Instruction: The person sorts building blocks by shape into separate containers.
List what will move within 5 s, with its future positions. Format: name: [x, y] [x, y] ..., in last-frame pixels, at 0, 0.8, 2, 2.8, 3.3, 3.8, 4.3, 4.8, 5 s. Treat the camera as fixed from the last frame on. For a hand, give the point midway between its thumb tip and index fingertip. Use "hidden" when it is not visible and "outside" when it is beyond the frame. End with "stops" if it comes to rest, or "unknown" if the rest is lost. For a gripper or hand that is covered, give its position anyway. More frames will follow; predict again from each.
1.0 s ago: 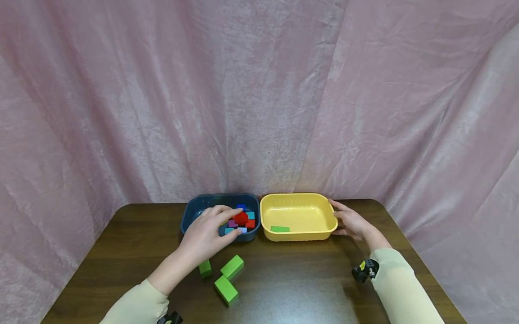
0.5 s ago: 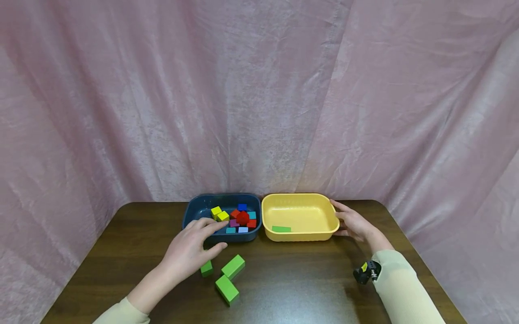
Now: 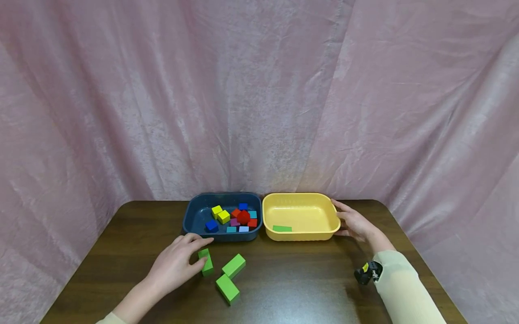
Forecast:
green rectangular block: [206, 263] [206, 264] [203, 268] [209, 255] [212, 248] [223, 238] [239, 228] [252, 219] [257, 216]
left hand: [209, 248] [202, 258] [199, 269] [204, 257] [206, 250] [216, 240] [233, 229] [246, 221] [251, 218]

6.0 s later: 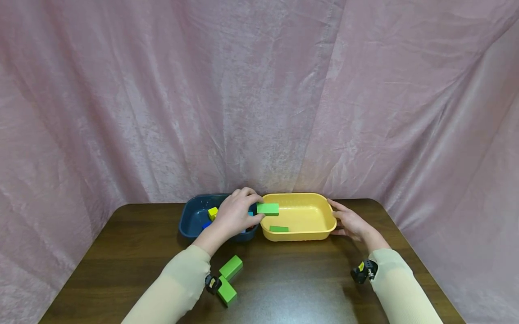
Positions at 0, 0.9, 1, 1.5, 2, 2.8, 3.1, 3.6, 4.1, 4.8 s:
green rectangular block: [268, 210] [274, 210] [275, 210] [279, 211] [275, 214] stops
left hand: [262, 209] [268, 209] [269, 209] [273, 210] [272, 205] [268, 204] [265, 207] [255, 212] [248, 223] [236, 240]

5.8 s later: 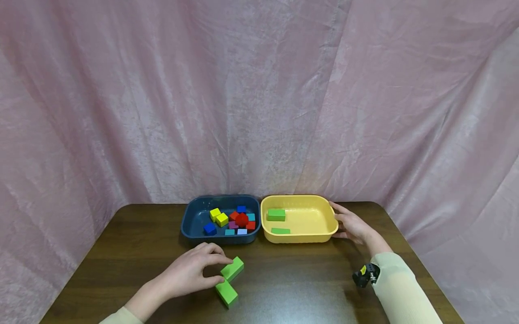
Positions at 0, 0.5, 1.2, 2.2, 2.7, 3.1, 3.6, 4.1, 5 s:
green rectangular block: [226, 293] [226, 293] [227, 292] [225, 294] [223, 295] [223, 295] [225, 287] [227, 284] [235, 267]
left hand: [226, 270] [225, 280] [226, 288] [226, 292] [223, 293] [223, 292] [224, 287] [225, 283] [232, 269]

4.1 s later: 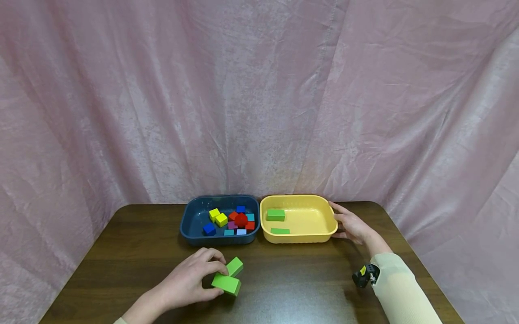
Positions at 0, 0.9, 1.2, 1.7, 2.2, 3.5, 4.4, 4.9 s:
green rectangular block: [226, 284] [234, 268] [238, 261] [253, 248] [262, 239] [277, 219] [276, 215] [279, 213]
left hand: [224, 284] [231, 269] [235, 262] [249, 250] [259, 240] [274, 220] [274, 215] [277, 212]

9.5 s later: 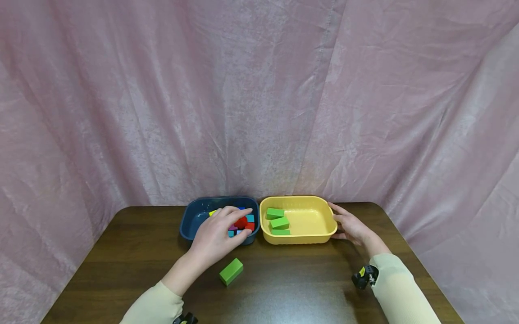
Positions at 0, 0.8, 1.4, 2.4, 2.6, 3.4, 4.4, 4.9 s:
left hand: [250, 221] [232, 238] [225, 254] [226, 273] stops

